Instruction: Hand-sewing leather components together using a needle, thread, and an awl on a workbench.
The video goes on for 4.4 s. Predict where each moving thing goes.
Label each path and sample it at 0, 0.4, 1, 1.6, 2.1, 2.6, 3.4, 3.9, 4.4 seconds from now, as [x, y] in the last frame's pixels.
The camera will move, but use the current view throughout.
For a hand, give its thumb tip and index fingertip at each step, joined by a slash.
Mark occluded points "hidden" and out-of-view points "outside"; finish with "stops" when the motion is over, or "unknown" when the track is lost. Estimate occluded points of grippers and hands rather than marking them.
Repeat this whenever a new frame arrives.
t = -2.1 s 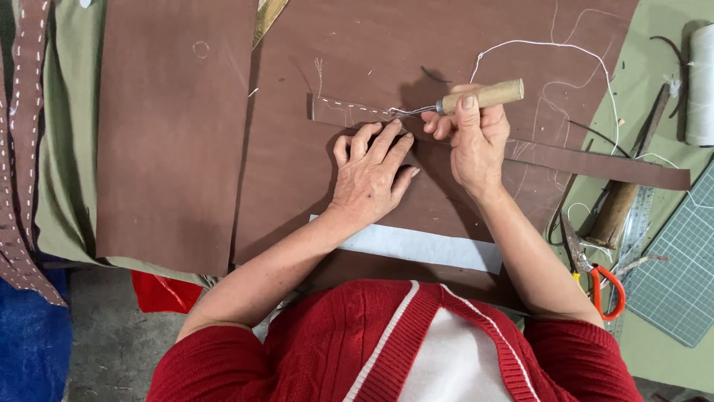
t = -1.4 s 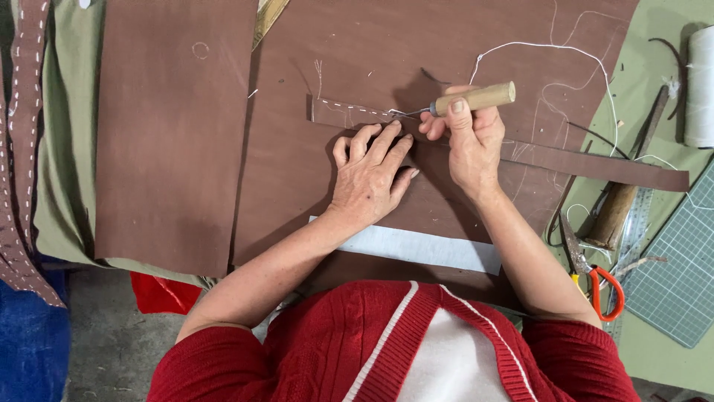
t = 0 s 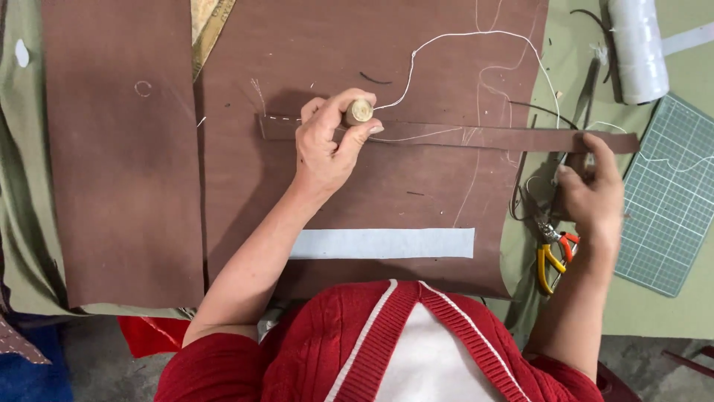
awl with light wooden handle: [358, 113] [356, 111] [320, 93] [357, 113] [357, 114] [358, 115] [355, 117] [402, 130] [411, 100]
chisel with thick dark wooden handle: [576, 162] [693, 193] [672, 166] [425, 140] [382, 115] [385, 98] [517, 87] stops
left hand: [377, 121]/[369, 107] [374, 119]/[366, 105] [342, 102]/[329, 82] [376, 125]/[361, 99] [365, 124]/[358, 127] [362, 123]/[357, 103] [364, 125]/[357, 101] [340, 155]/[340, 136] [340, 154]/[340, 132]
right hand: [563, 169]/[583, 135] outside/[704, 203] outside/[689, 212] [438, 158]/[450, 119] [416, 151]/[410, 102] [414, 134]/[413, 84] [371, 136]/[392, 77] [415, 141]/[412, 114] [425, 128]/[426, 136]

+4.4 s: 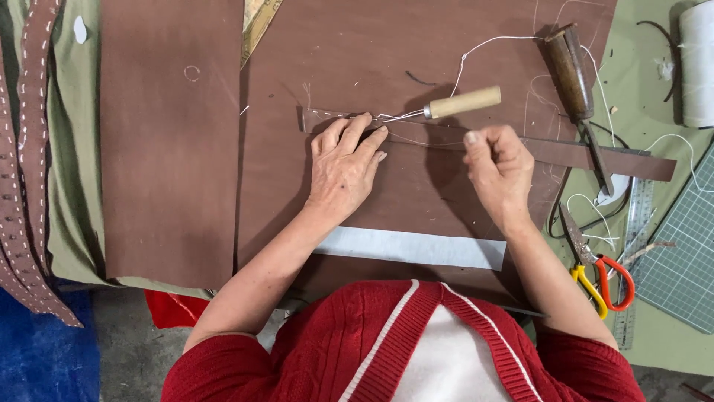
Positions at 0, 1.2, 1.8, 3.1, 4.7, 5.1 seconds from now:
awl with light wooden handle: [460, 104] [432, 162] [479, 134] [470, 129] [409, 107] [400, 106]
left hand: [379, 153]/[382, 131] [380, 153]/[385, 130] [381, 151]/[391, 133] [381, 152]/[393, 132] [406, 123]/[408, 88] [406, 123]/[404, 108]
right hand: [471, 134]/[471, 142] [418, 175]/[415, 164] [487, 122]/[485, 113] [472, 123]/[472, 114] [399, 133]/[411, 99] [562, 100]/[591, 86]

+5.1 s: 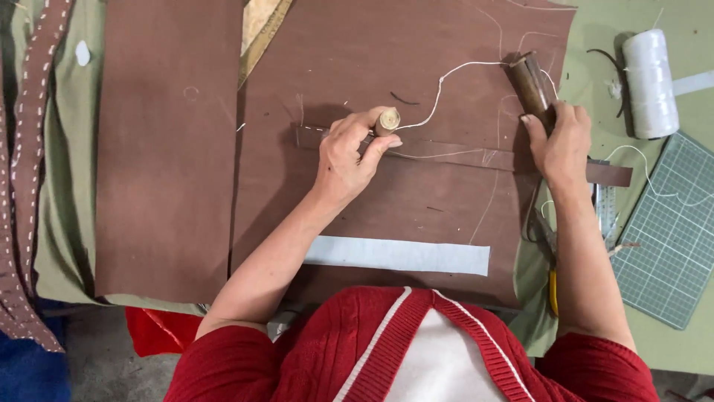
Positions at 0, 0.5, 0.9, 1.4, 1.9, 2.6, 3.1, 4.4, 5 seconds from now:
awl with light wooden handle: [386, 123] [393, 125] [415, 153] [411, 140] [400, 137] [403, 134] [413, 135] [413, 183] [472, 139]
chisel with thick dark wooden handle: [541, 112] [571, 97] [428, 120] [437, 125] [432, 126] [544, 112] stops
left hand: [392, 137]/[389, 124] [394, 139]/[394, 123] [408, 157]/[408, 134] [408, 147]/[397, 137] [400, 143]/[394, 132] [405, 144]/[401, 123] [381, 153]/[377, 130] [371, 152]/[374, 137] [372, 152]/[373, 135]
right hand: [528, 118]/[552, 105] [561, 108]/[576, 75] [445, 139]/[426, 100] [440, 158]/[449, 106] [439, 156]/[450, 105] [534, 125]/[554, 102] [411, 148]/[415, 118] [395, 185]/[392, 170] [462, 138]/[470, 129]

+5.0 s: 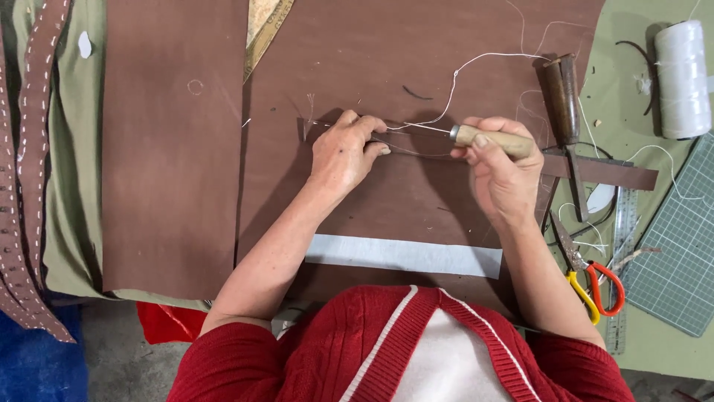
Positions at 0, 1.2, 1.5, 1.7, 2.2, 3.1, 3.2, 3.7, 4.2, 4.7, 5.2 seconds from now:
awl with light wooden handle: [486, 140] [470, 140] [469, 142] [468, 145] [442, 134] [389, 105] [382, 101] [400, 121] [406, 125] stops
chisel with thick dark wooden handle: [566, 123] [566, 123] [566, 123] [566, 123] [566, 123] [566, 123] [566, 123] [585, 108] [538, 116] [449, 130] [537, 105]
left hand: [380, 149]/[382, 132] [381, 150]/[377, 130] [381, 151]/[377, 131] [381, 151]/[376, 130] [388, 150]/[382, 120] [400, 128]/[390, 104] [396, 124]/[390, 109] [404, 136]/[402, 118] [409, 138]/[404, 127] [413, 142]/[405, 117] [415, 142]/[405, 120]
right hand: [476, 138]/[485, 129] [462, 136]/[465, 127] [458, 140]/[464, 129] [449, 146]/[459, 133] [418, 149]/[416, 130] [505, 117]/[521, 90] [554, 109]/[579, 88] [555, 112]/[585, 87] [543, 163]/[594, 125] [502, 147]/[523, 122] [522, 110]/[538, 82]

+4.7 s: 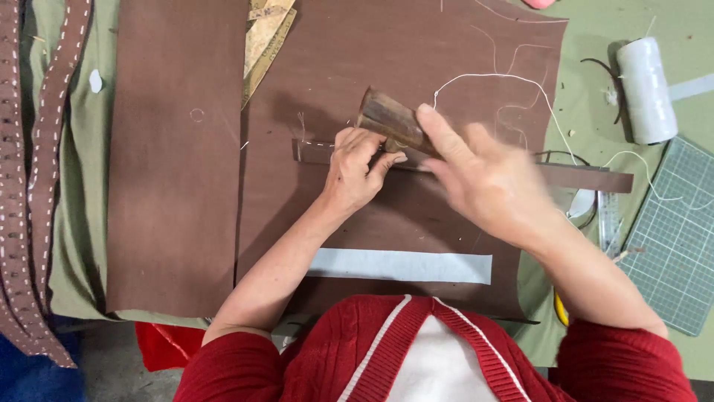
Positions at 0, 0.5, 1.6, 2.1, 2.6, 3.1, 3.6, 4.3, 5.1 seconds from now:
awl with light wooden handle: [392, 144] [395, 142] [430, 181] [474, 157] [465, 154] [463, 153] [461, 152] [420, 140] [404, 136]
chisel with thick dark wooden handle: [422, 134] [514, 116] [517, 124] [517, 124] [517, 124] [517, 124] [517, 124] [517, 124] [510, 119]
left hand: [403, 155]/[394, 133] [405, 156]/[394, 135] [380, 168]/[380, 150] [383, 168]/[380, 149] [384, 167]/[380, 149] [383, 168]/[380, 150] [383, 167]/[379, 149] [405, 151]/[404, 120] [412, 152]/[401, 125]
right hand: [479, 153]/[496, 130] [504, 123]/[515, 96] [420, 198]/[409, 188] [478, 149]/[473, 144] [469, 143]/[464, 140] [464, 143]/[462, 140] [459, 143]/[458, 139] [393, 146]/[409, 132] [499, 134]/[518, 110]

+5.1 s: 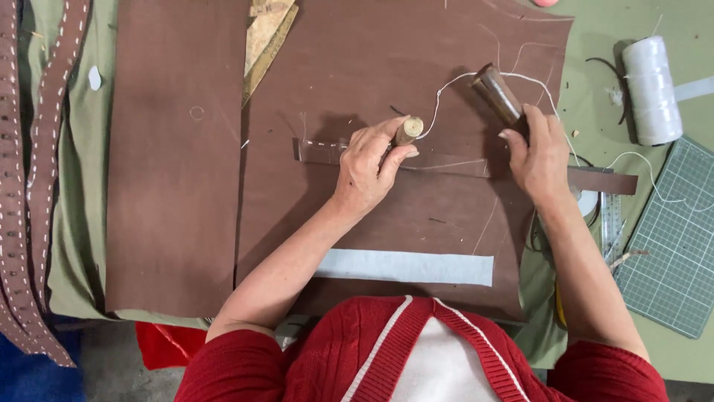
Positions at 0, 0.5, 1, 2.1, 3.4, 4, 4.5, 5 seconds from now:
awl with light wooden handle: [408, 132] [410, 136] [416, 139] [419, 158] [430, 211] [430, 149] [446, 156] [426, 167]
chisel with thick dark wooden handle: [515, 116] [452, 131] [460, 133] [560, 106] stops
long brown leather strap, partly stitched: [466, 166] [466, 166] [466, 166] [466, 166] [459, 206] [472, 164] [476, 147] [470, 150]
white sewing thread: [508, 74] [508, 74] [508, 74] [508, 74] [508, 74] [495, 73] [495, 73] [489, 76]
left hand: [416, 149]/[406, 120] [414, 146]/[400, 143] [416, 149]/[411, 136] [414, 165]/[413, 142] [389, 150]/[390, 138] [401, 105]/[402, 95] [396, 111]/[400, 93] [374, 118]/[377, 104]
right hand: [503, 131]/[524, 107] [455, 162]/[466, 106] [459, 163]/[474, 105] [415, 176]/[434, 131] [422, 212]/[431, 193] [425, 151]/[429, 136] [443, 156]/[441, 146] [420, 170]/[422, 154]

